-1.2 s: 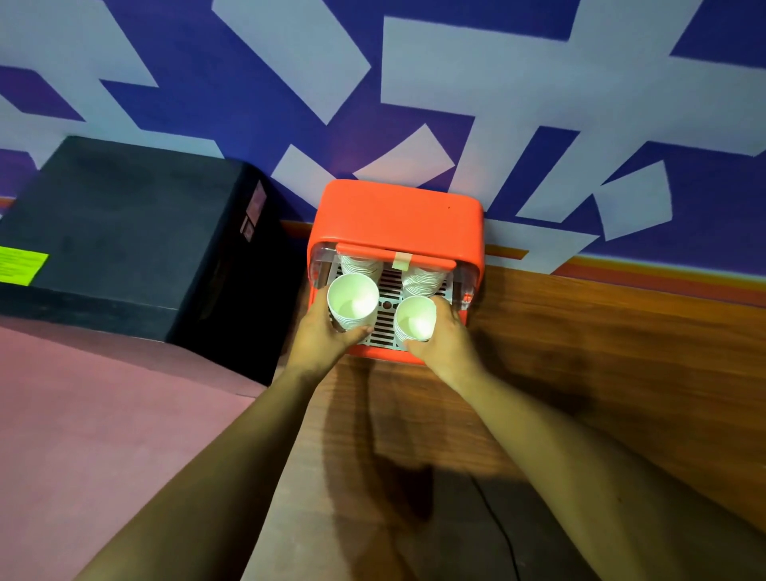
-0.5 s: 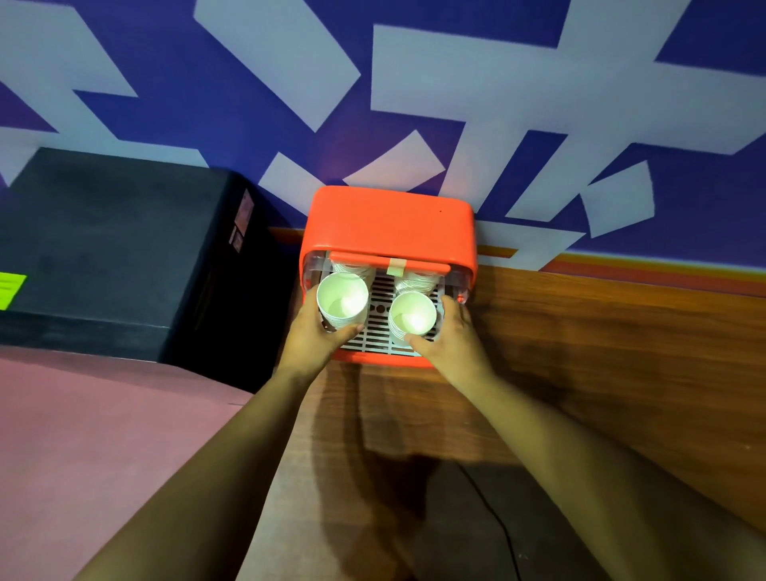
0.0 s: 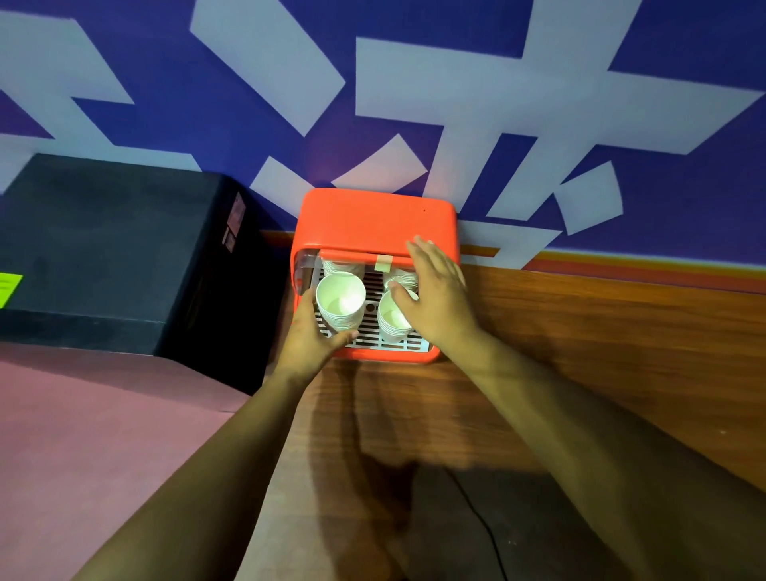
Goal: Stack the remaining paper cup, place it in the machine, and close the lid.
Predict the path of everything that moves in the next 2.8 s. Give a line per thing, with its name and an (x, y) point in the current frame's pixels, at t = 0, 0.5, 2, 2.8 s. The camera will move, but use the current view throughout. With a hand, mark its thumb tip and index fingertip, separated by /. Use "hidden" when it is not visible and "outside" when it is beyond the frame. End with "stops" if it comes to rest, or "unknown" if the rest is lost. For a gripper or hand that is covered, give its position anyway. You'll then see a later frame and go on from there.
clear machine lid with orange handle: (375, 259) (371, 283) (371, 294) (371, 309)
left hand: (359, 334)/(329, 289) (337, 327)/(308, 270) (329, 329)/(312, 311) (330, 336)/(295, 306)
right hand: (394, 281)/(409, 243) (391, 342)/(401, 301) (408, 330)/(405, 316) (429, 330)/(452, 335)

